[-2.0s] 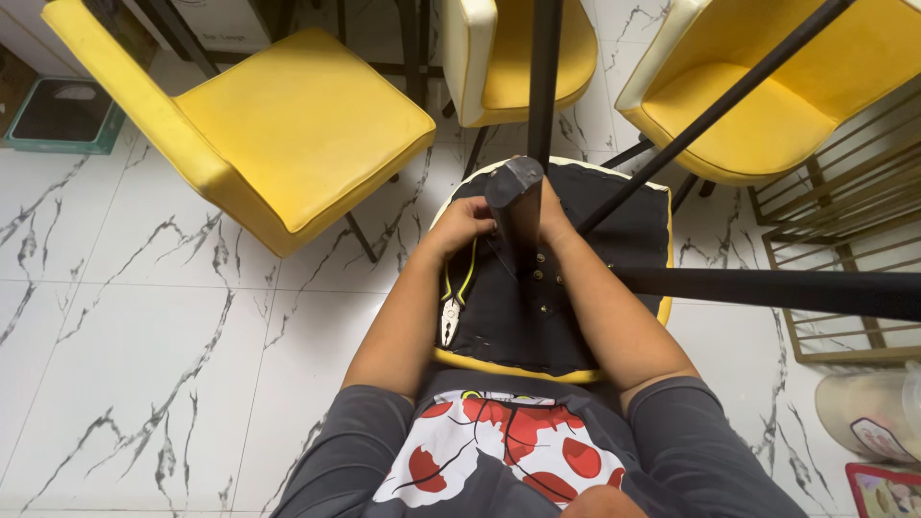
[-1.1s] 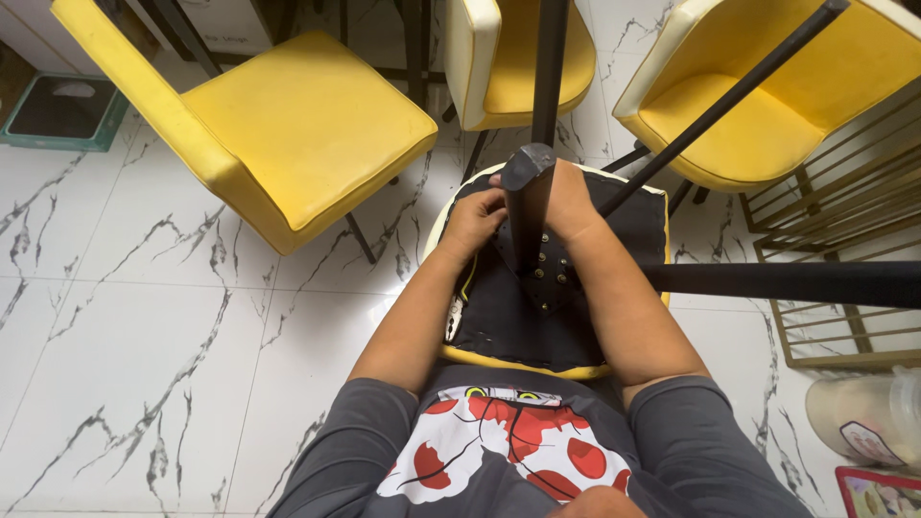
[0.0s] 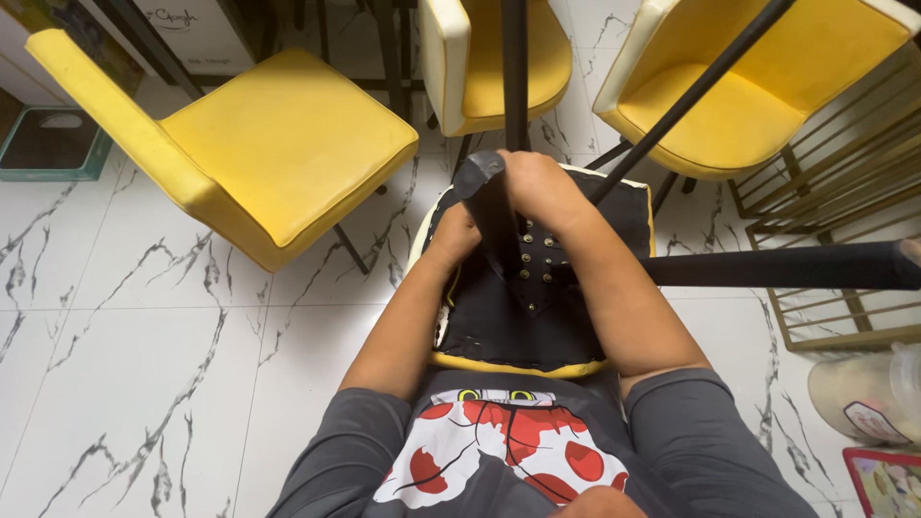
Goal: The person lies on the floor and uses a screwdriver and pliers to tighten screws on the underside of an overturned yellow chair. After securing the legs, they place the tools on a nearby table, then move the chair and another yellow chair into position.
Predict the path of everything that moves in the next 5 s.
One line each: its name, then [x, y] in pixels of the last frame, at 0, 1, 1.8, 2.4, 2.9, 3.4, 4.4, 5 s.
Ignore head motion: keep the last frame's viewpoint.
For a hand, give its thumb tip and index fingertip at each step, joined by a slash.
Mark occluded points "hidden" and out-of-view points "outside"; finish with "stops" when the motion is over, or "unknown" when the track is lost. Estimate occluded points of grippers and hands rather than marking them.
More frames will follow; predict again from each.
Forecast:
right hand: [492, 173]/[498, 169] [494, 205]/[492, 195] [494, 190]/[500, 184] [497, 179]/[505, 173] [499, 188]/[501, 181] [492, 192]/[497, 185] stops

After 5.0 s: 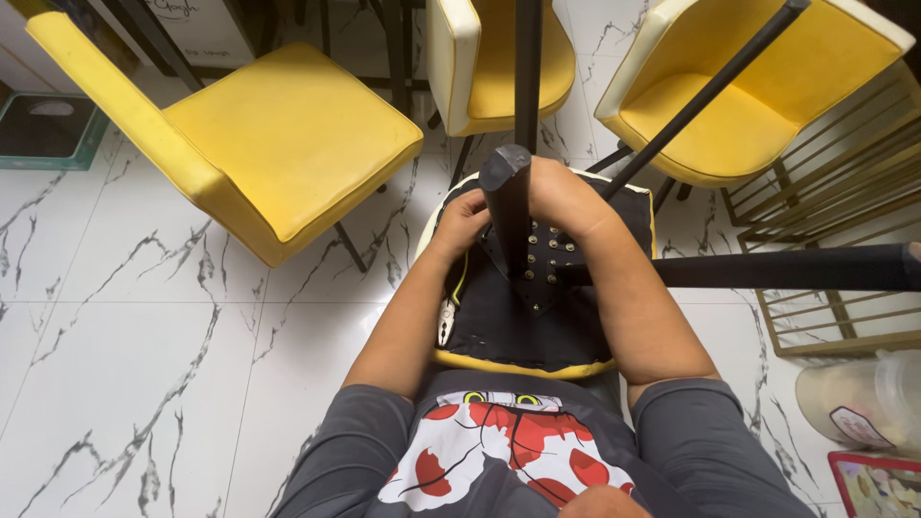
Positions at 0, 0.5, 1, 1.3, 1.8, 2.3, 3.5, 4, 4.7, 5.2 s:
left hand: [499, 208]/[505, 198] [499, 206]/[505, 189] [498, 204]/[501, 186] [497, 207]/[504, 195] [501, 209]/[503, 199] [497, 218]/[494, 205] [497, 213]/[498, 215] [494, 216]/[496, 213] [493, 193]/[495, 176] [516, 165]/[524, 161]
right hand: [501, 195]/[502, 185] [496, 195]/[499, 186] [504, 188]/[517, 185] [510, 202]/[515, 197] [494, 177]/[492, 168] [511, 138]/[513, 171] [497, 170]/[484, 173] [515, 145]/[508, 172] [605, 336]/[610, 335] [720, 160]/[734, 179]

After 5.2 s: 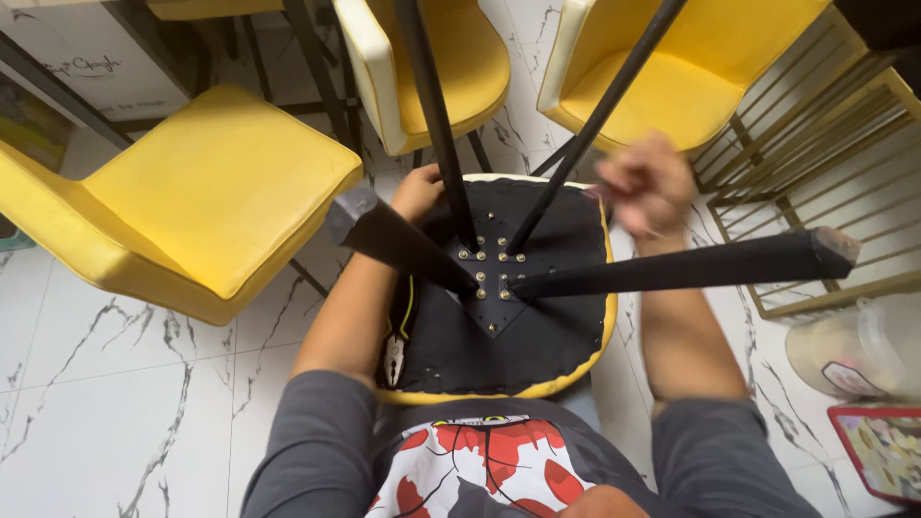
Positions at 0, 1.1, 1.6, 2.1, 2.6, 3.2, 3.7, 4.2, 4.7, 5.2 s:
red-handled screwdriver: [602, 191] [505, 180] [510, 177] [508, 178] [506, 178] stops
left hand: [454, 180]/[462, 175] [486, 206]/[498, 196] [487, 209]/[500, 199] stops
right hand: [640, 156]/[659, 173] [500, 132]/[506, 146] [508, 129]/[512, 145] [504, 132]/[509, 148] [493, 132]/[497, 144] [488, 162]/[515, 158] stops

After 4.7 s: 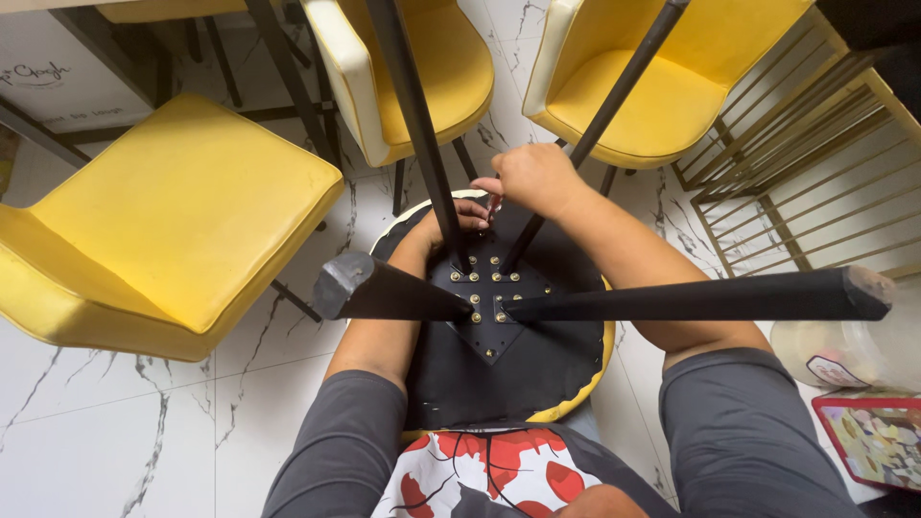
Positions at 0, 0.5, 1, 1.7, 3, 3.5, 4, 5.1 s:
left hand: [483, 226]/[488, 218] [484, 227]/[489, 218] [484, 227]/[488, 219] [484, 225]/[488, 217] [485, 229]/[490, 219] [483, 229]/[489, 221] [484, 232]/[490, 224] [455, 178]/[493, 198]
right hand: [479, 188]/[509, 177] [481, 182]/[511, 177] [476, 184]/[510, 177] [497, 202]/[486, 178] [493, 204]/[518, 196] [504, 218]/[516, 211] [501, 219]/[498, 215] [506, 209]/[496, 197]

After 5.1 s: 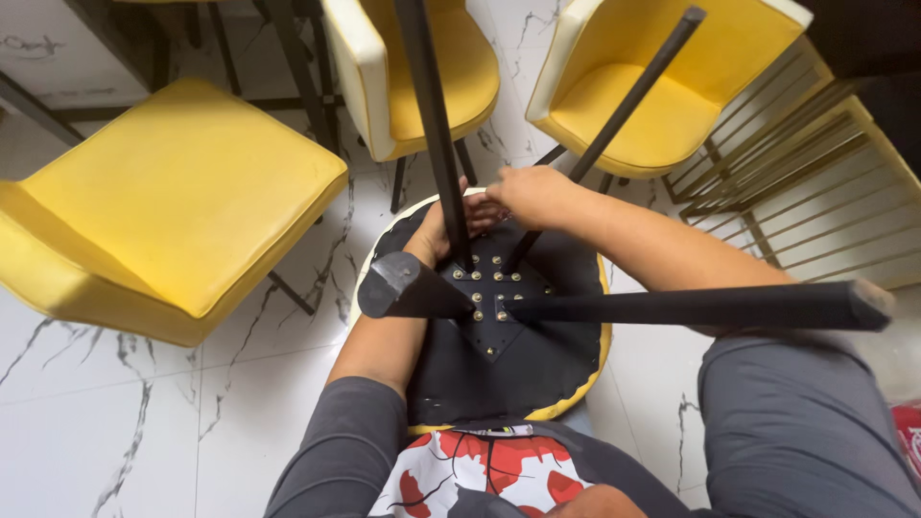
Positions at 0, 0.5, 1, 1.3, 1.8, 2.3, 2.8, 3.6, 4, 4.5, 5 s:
red-handled screwdriver: hidden [507, 203] [579, 253] [555, 239] [575, 259] [570, 259] [571, 260] [592, 269] [579, 253] [585, 250] [572, 237]
left hand: [462, 177]/[497, 199] [464, 182]/[499, 200] [462, 182]/[494, 197] [465, 183]/[495, 198] [463, 188]/[495, 224] [466, 187]/[497, 223] [467, 188]/[497, 221] [471, 187]/[496, 213] [416, 157]/[431, 165] [514, 347]/[522, 330] [558, 265]/[566, 248]
right hand: [512, 210]/[502, 197] [509, 222]/[519, 204] [575, 261]/[574, 244] [546, 230]/[549, 227] [600, 217]/[598, 241] [595, 225]/[595, 250] [597, 226]/[599, 252] [601, 246]/[603, 248] [568, 261]/[577, 248] [565, 238]/[586, 236] [562, 244]/[578, 235]

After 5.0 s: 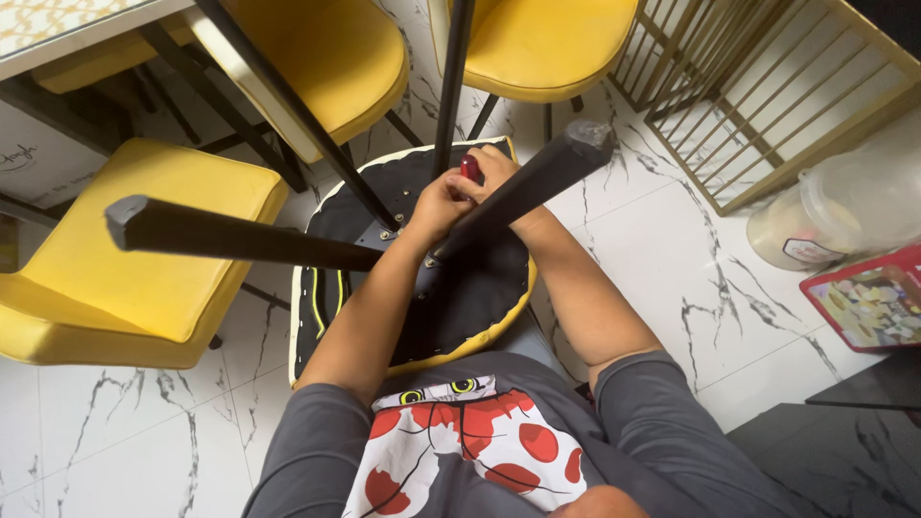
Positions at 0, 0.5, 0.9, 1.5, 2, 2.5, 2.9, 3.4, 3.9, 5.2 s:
red-handled screwdriver: [469, 173] [472, 191] [463, 192] [472, 193] [473, 189] [475, 201] [468, 190] stops
left hand: [473, 204]/[474, 185] [480, 207]/[485, 203] [474, 200]/[478, 183] [485, 205]/[479, 191] [483, 204]/[478, 187] [478, 212]/[485, 207] [479, 207]/[479, 189] [478, 212]/[477, 198] [478, 202]/[473, 191] [475, 209]/[477, 203]
right hand: [451, 182]/[470, 168] [451, 159]/[456, 177] [427, 155]/[428, 158] [461, 132]/[457, 150] [458, 138]/[460, 155] [467, 175]/[465, 193] [450, 147]/[451, 160] [465, 144]/[465, 166] [447, 153]/[450, 159] [455, 171]/[446, 174]

